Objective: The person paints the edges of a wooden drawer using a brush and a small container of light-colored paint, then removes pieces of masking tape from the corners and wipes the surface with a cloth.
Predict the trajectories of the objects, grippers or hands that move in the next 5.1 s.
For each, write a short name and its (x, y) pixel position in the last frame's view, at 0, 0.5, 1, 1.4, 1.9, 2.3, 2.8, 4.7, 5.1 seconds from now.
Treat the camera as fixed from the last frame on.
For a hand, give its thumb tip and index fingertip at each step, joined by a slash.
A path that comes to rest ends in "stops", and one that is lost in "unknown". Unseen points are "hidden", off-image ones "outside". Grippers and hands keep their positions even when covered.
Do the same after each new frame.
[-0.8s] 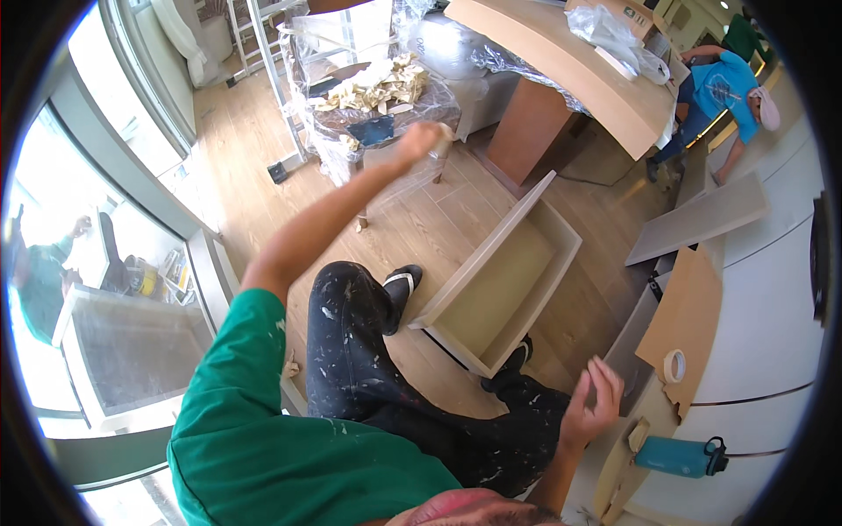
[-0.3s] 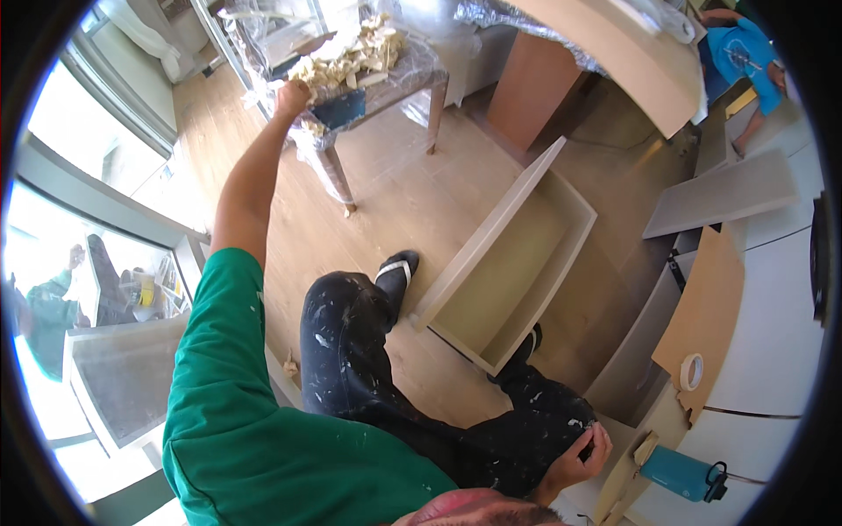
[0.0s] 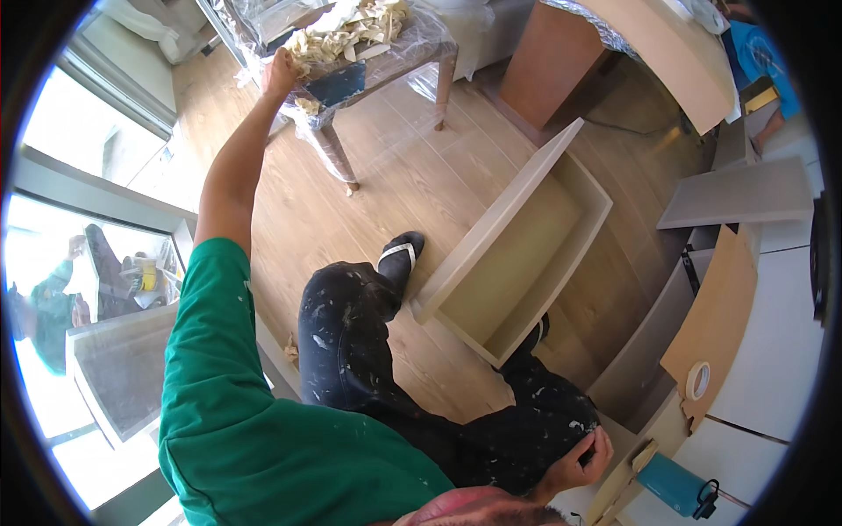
white cloth: (338, 14) (338, 14) (338, 14) (352, 4) outside outside (537, 319) (430, 316) (443, 321)
left hand: (299, 65)/(294, 64) (294, 72)/(295, 69) (299, 28)/(293, 25) (338, 22)/(330, 20) outside outside (519, 241)/(525, 248) (464, 234)/(457, 233) (462, 233)/(456, 233)
right hand: (595, 437)/(599, 430) (593, 437)/(598, 429) (591, 436)/(596, 429) (592, 436)/(597, 430) (592, 436)/(598, 429) (604, 435)/(629, 428) (571, 318)/(563, 283) (422, 331)/(423, 312) (430, 330)/(435, 313)

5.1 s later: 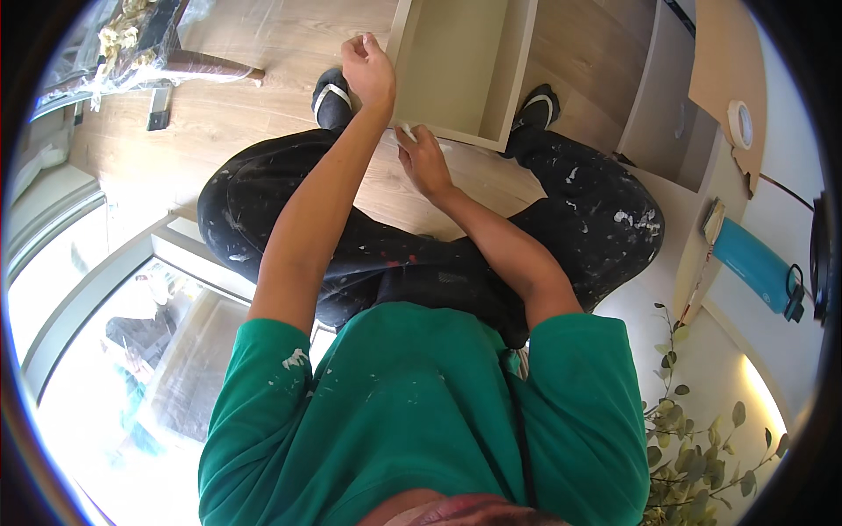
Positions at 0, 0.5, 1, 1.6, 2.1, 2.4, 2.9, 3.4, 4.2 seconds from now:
white cloth: (408, 133) (410, 126) (396, 133) (418, 181) (418, 176) (430, 167) (495, 121) (501, 67) outside
left hand: (368, 36)/(365, 40) (370, 35)/(366, 40) (372, 36)/(368, 40) (367, 35)/(363, 40) (367, 36)/(364, 41) (365, 36)/(362, 39) (508, 88)/(506, 101) (447, 28)/(439, 19) outside
right hand: (403, 151)/(396, 131) (405, 143)/(398, 122) (397, 151)/(387, 130) (400, 157)/(397, 149) (402, 143)/(403, 137) (407, 134)/(413, 123) (532, 63)/(540, 47) (514, 55)/(515, 43) outside

